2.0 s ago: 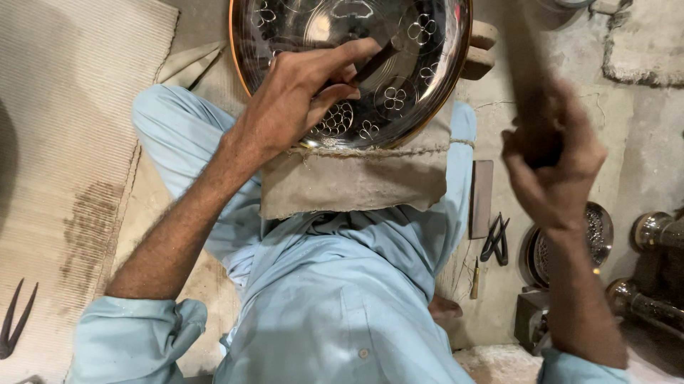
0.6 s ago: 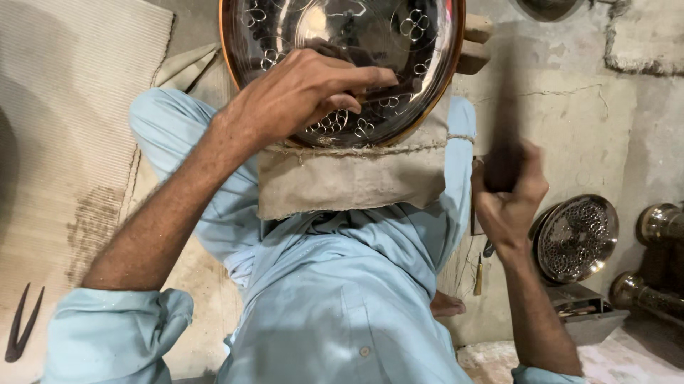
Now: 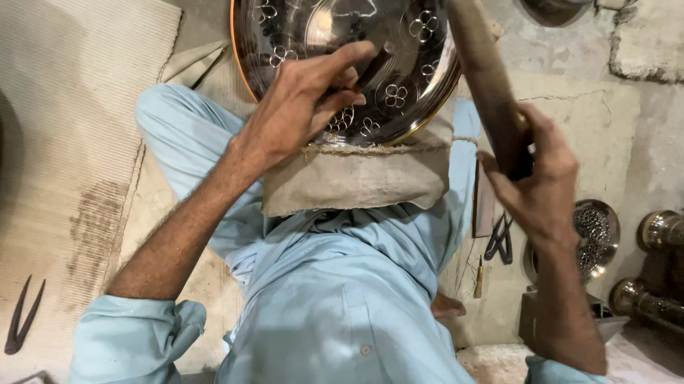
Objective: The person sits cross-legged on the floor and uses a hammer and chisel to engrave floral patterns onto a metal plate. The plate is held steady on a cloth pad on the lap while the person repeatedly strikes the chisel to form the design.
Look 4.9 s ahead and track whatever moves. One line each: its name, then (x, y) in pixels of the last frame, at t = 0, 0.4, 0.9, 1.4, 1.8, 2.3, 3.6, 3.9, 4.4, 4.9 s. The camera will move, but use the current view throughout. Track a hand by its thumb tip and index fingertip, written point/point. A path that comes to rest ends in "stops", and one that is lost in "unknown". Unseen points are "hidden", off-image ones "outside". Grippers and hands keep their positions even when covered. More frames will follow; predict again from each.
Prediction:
wooden striking stick: (488, 85) (485, 74) (514, 139) (476, 135) (473, 124) (465, 119) (504, 90) (493, 102) (488, 100) (445, 139)
small dark metal chisel: (371, 69) (375, 75) (391, 99) (390, 96) (390, 100) (383, 91) (359, 83) (354, 78) (351, 82) (367, 104)
left hand: (361, 97)/(372, 43) (359, 102)/(378, 51) (370, 112)/(404, 82) (363, 111)/(401, 78) (358, 111)/(399, 85) (356, 107)/(394, 74) (338, 111)/(363, 70) (338, 106)/(355, 58) (335, 109)/(355, 62) (323, 112)/(375, 83)
right hand: (485, 159)/(520, 115) (536, 119)/(543, 93) (495, 160)/(519, 139) (486, 180)/(495, 156) (494, 164)/(500, 143) (490, 168)/(497, 145) (486, 135)/(508, 97) (475, 147)/(487, 107) (474, 155)/(493, 97) (462, 185)/(470, 155)

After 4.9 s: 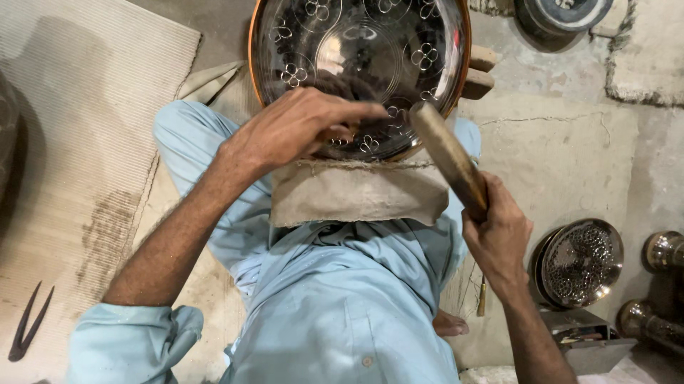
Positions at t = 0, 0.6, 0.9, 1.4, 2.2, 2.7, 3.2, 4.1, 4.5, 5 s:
wooden striking stick: (451, 160) (491, 134) (487, 154) (487, 139) (448, 65) (427, 32) (414, 25) (468, 49) (426, 51) (445, 44)
small dark metal chisel: (376, 126) (367, 116) (322, 69) (342, 95) (304, 112) (305, 112) (306, 109) (309, 113) (312, 116) (320, 106)
left hand: (334, 133)/(384, 107) (344, 134)/(377, 96) (328, 94)/(329, 55) (347, 129)/(336, 79) (329, 125)/(282, 92) (330, 123)/(292, 99) (332, 124)/(288, 89) (336, 126)/(295, 96) (336, 127)/(300, 106) (345, 127)/(314, 96)
right hand: (468, 206)/(476, 177) (494, 183)/(507, 154) (483, 212)/(493, 176) (470, 187)/(495, 155) (488, 91)/(469, 31) (425, 41)/(393, 7) (443, 37)/outside (474, 44)/(438, 19) (457, 48)/(409, 16) (461, 61)/(436, 14)

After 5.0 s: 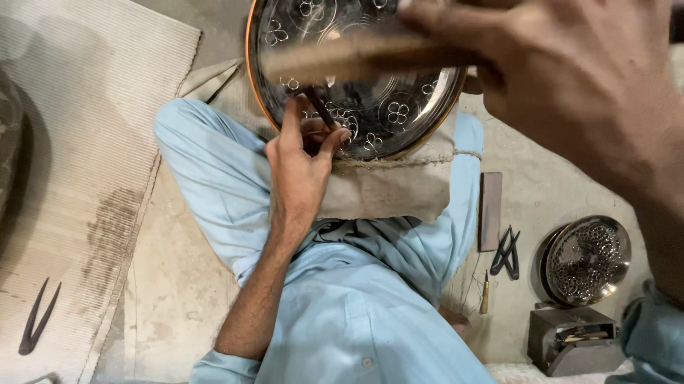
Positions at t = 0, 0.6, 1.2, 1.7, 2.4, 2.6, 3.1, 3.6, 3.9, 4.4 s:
wooden striking stick: (449, 48) (502, 41) (468, 53) (474, 56) (450, 21) (473, 39) (496, 80) (524, 138) (536, 174) (487, 179)
small dark metal chisel: (321, 109) (346, 100) (328, 111) (328, 113) (326, 109) (330, 110) (371, 106) (394, 125) (406, 148) (412, 153)
left hand: (346, 130)/(314, 99) (343, 132)/(341, 91) (348, 130)/(321, 97) (353, 130)/(322, 102) (353, 126)/(316, 95) (356, 128)/(326, 110) (370, 137)/(366, 97) (381, 152)/(406, 114) (364, 160)/(413, 132) (377, 152)/(417, 138)
right hand: (466, 65)/(440, 17) (509, 72)/(500, 26) (496, 69)/(464, 20) (486, 61)/(441, 19) (449, 57)/outside (489, 52)/outside (525, 98)/(508, 52) (517, 167)/(542, 113) (496, 198)/(512, 172) (488, 220)/(520, 177)

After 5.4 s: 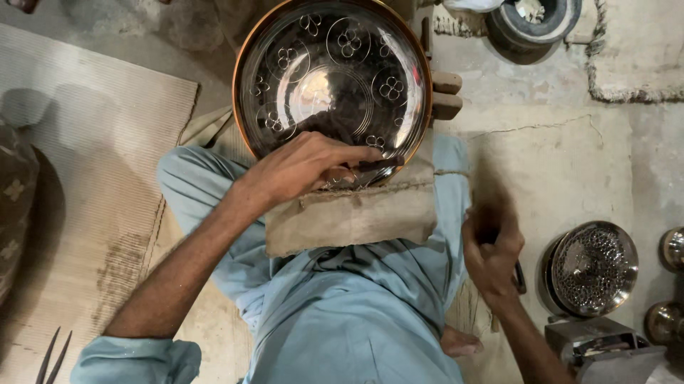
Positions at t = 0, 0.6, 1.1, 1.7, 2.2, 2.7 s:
wooden striking stick: (489, 203) (494, 185) (446, 186) (519, 167) (526, 142) (436, 112)
small dark metal chisel: (378, 164) (375, 155) (386, 167) (376, 152) (367, 138) (308, 130)
left hand: (349, 172)/(383, 150) (357, 169)/(387, 141) (358, 168)/(393, 153) (339, 160)/(378, 136) (335, 162)/(363, 128) (329, 151)/(303, 119)
right hand: (470, 211)/(491, 184) (434, 225)/(443, 226) (459, 222)/(474, 209) (452, 211)/(461, 207) (463, 200)/(474, 193) (457, 166)/(474, 113)

